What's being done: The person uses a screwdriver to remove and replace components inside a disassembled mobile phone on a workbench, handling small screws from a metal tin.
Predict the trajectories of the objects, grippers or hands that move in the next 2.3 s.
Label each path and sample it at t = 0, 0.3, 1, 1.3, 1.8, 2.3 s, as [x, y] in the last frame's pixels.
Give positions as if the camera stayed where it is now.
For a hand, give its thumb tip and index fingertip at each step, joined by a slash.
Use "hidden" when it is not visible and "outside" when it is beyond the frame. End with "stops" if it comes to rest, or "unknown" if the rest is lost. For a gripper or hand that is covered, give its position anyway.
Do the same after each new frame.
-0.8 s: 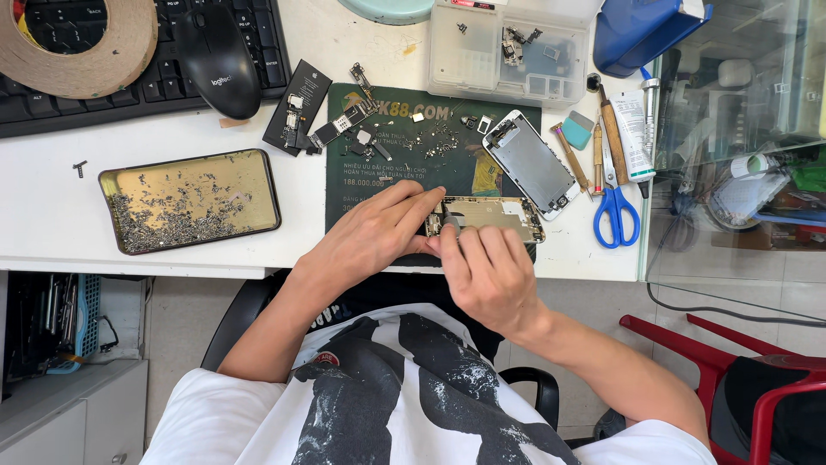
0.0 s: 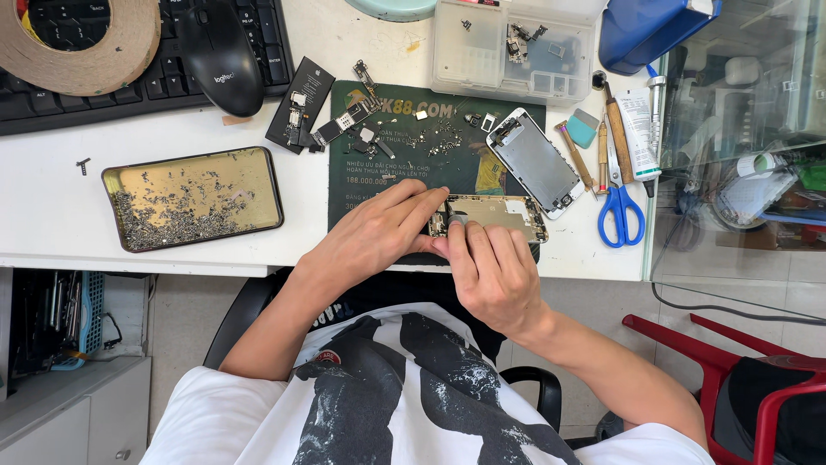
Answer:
silver precision screwdriver: [460, 221] [459, 222] [456, 223] [478, 240] [587, 228] [581, 224]
open gold phone housing: [488, 220] [490, 217] [488, 219] [486, 224] [475, 225] [473, 227]
left hand: [443, 246]/[441, 195] [442, 245]/[442, 196] [441, 246]/[444, 197] [441, 252]/[448, 193] [431, 258]/[446, 195] [426, 260]/[445, 196]
right hand: [437, 236]/[451, 226] [442, 236]/[442, 223] [436, 240]/[452, 230] [472, 259]/[479, 245] [591, 228]/[613, 215] [583, 224]/[604, 211]

